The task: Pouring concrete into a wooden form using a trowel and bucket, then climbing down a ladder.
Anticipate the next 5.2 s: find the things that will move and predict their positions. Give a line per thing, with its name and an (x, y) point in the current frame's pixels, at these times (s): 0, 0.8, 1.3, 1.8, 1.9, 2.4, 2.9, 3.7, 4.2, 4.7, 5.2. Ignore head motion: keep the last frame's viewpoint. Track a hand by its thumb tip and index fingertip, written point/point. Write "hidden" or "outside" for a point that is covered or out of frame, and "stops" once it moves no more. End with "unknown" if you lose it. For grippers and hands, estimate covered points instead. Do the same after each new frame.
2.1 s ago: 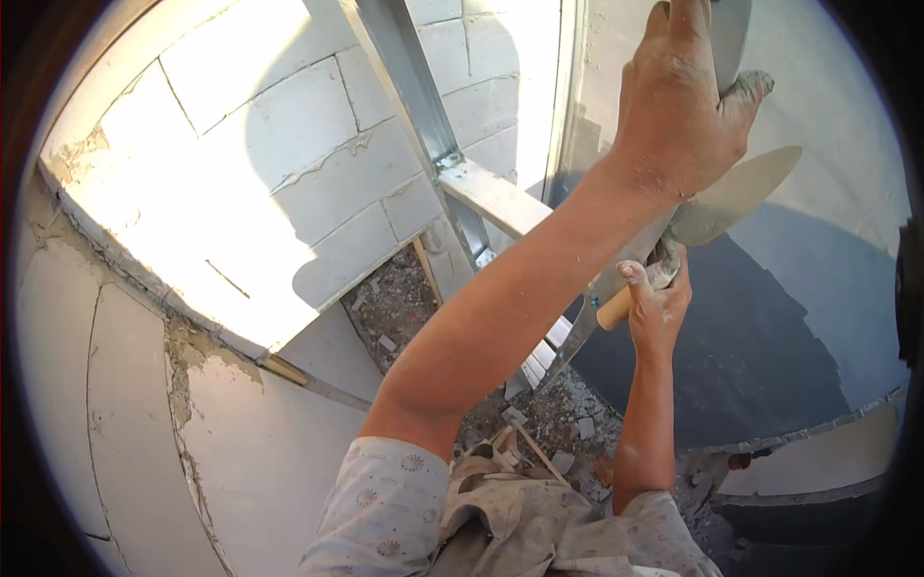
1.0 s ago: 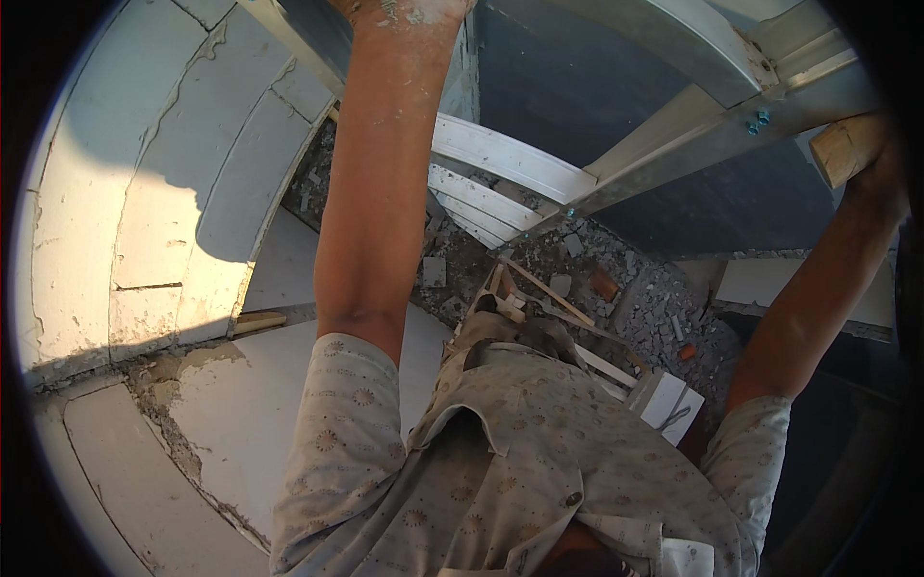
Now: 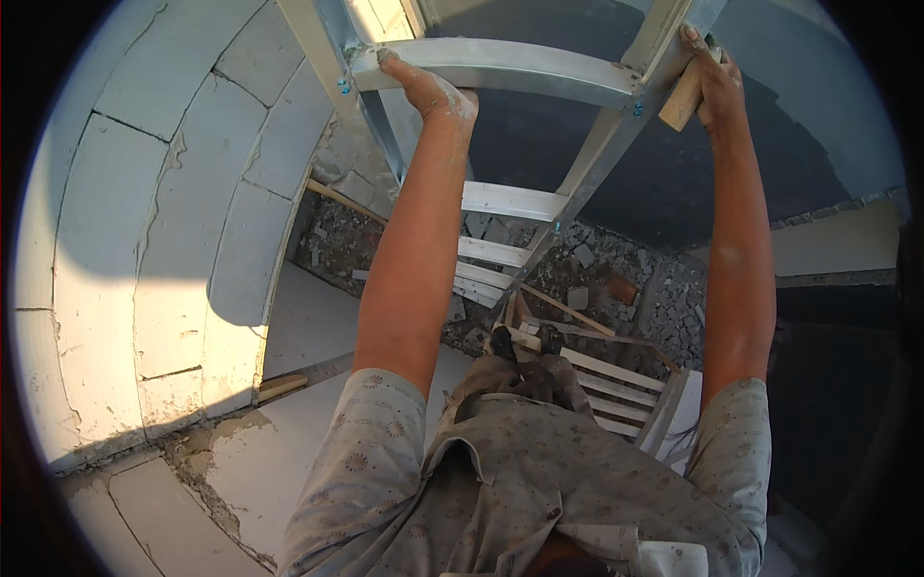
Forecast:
metal ladder: (505, 202) (538, 173) (498, 205) (475, 198) (471, 191) (441, 185) (468, 148) (494, 100) outside stops
pointed trowel with wooden handle: (693, 84) (703, 90) (693, 95) (639, 110) (649, 106) (599, 77) (585, 28) outside outside (534, 4) outside
left hand: (387, 57)/(424, 38) (493, 19)/(508, 15) (348, 54)/(378, 32) (348, 59)/(380, 33) (336, 60)/(372, 33) (319, 57)/(358, 45) (416, 33)/(424, 48) (419, 392)/(426, 392) (423, 380)/(425, 380) (444, 383)/(446, 383) (456, 312)/(459, 315)
right hand: (698, 37)/(695, 37) (731, 73)/(725, 62) (705, 43)/(695, 42) (645, 60)/(636, 53) (655, 58)/(644, 52) (602, 19)/(595, 21) (571, 8)/(573, 11) outside (538, 12)/(544, 7) (536, 15)/(538, 6) (547, 8)/(547, 1)

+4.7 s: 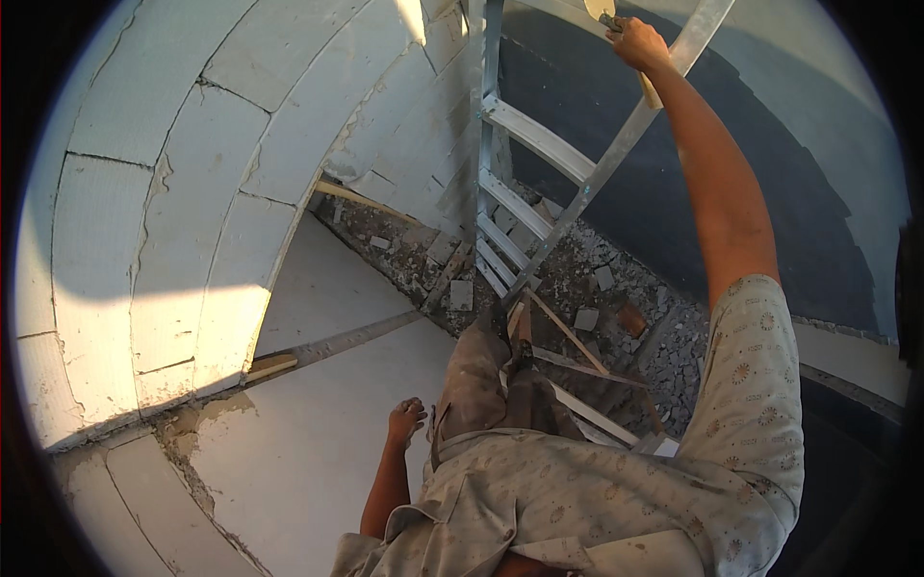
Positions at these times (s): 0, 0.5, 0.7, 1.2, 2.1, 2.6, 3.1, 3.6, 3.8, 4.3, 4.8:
pointed trowel with wooden handle: (609, 20) (625, 16) (600, 29) (585, 31) (600, 52) (604, 67) (606, 77) outside hidden hidden hidden
left hand: (417, 403)/(420, 401) (445, 335)/(449, 337) (448, 185)/(449, 184) unknown
right hand: (608, 34)/(613, 23) (624, 30)/(626, 20) (610, 47)/(610, 35) (599, 57)/(604, 39) (608, 73)/(611, 52) (602, 82)/(608, 69) (608, 85)/(607, 78) outside unknown

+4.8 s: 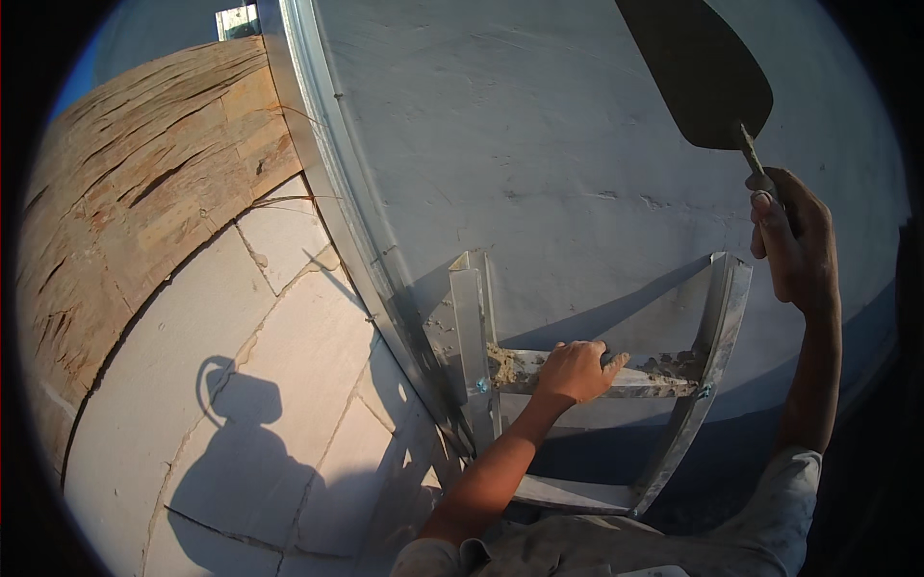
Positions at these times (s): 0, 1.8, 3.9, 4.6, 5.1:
left hand: (624, 359)/(599, 353) (737, 402)/(722, 396) (605, 347)/(591, 349) (616, 337)/(585, 345) (593, 346)/(583, 339)
right hand: (744, 193)/(745, 197) (760, 206)/(742, 214) unknown

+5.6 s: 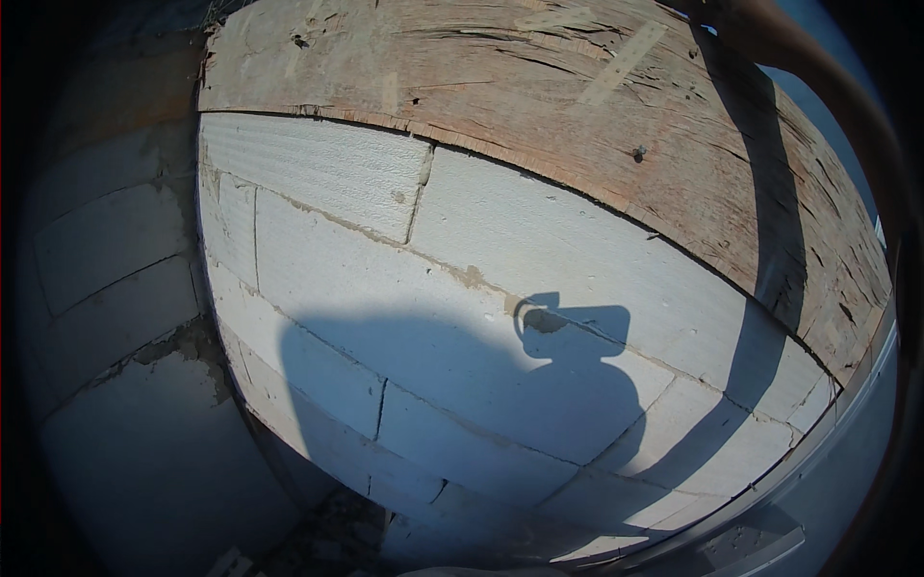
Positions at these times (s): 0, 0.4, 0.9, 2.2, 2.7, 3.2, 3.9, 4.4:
right hand: (685, 8)/outside (673, 6)/outside outside (782, 161)/(771, 98) unknown

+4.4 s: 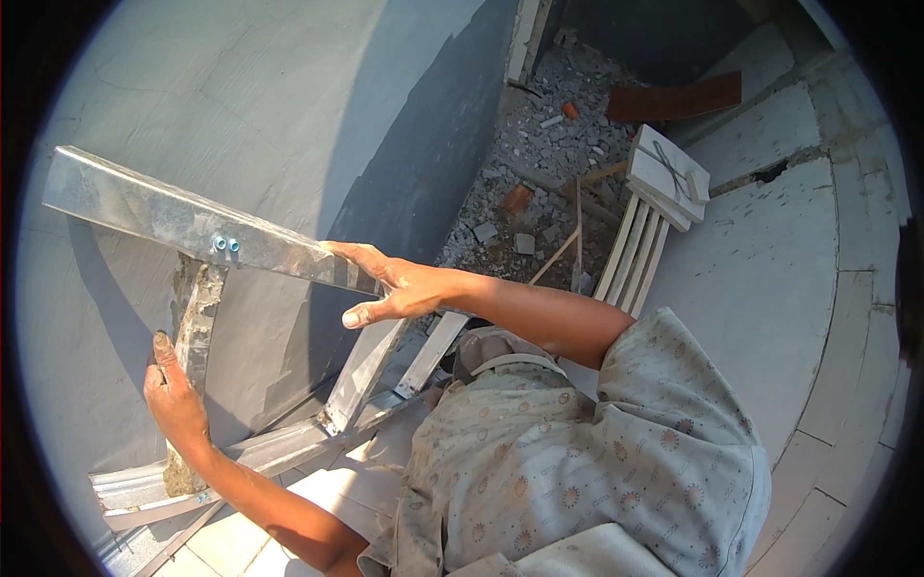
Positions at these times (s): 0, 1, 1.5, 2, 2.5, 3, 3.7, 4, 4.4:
left hand: (158, 333)/(180, 383) (171, 322)/(189, 359) (176, 322)/(185, 349) (180, 326)/(188, 355) (178, 321)/(185, 347) stops
right hand: (351, 321)/(332, 245) (373, 309)/(348, 238) (362, 327)/(348, 236) (368, 295)/(350, 234) (364, 299)/(346, 236) (360, 313)/(356, 235) (357, 302)/(343, 231) (357, 303)/(342, 236) (354, 320)/(337, 230)

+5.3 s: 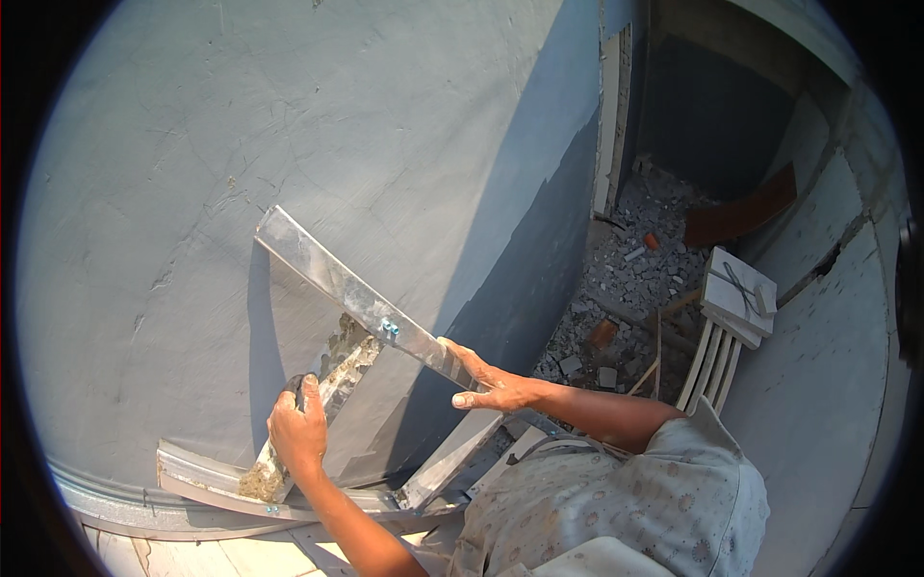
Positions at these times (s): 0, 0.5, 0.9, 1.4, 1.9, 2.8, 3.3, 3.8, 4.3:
left hand: (309, 377)/(301, 403) (328, 366)/(313, 381) (327, 370)/(315, 381) (280, 520)/(257, 521) (305, 514)/(318, 498) (303, 520)/(314, 502) unknown
right hand: (459, 396)/(445, 341) (480, 397)/(464, 331) (483, 354)/(466, 320) (472, 400)/(459, 333) (477, 352)/(474, 310) (486, 350)/(469, 316) (472, 344)/(459, 310) (467, 375)/(452, 337) (459, 400)/(452, 341)

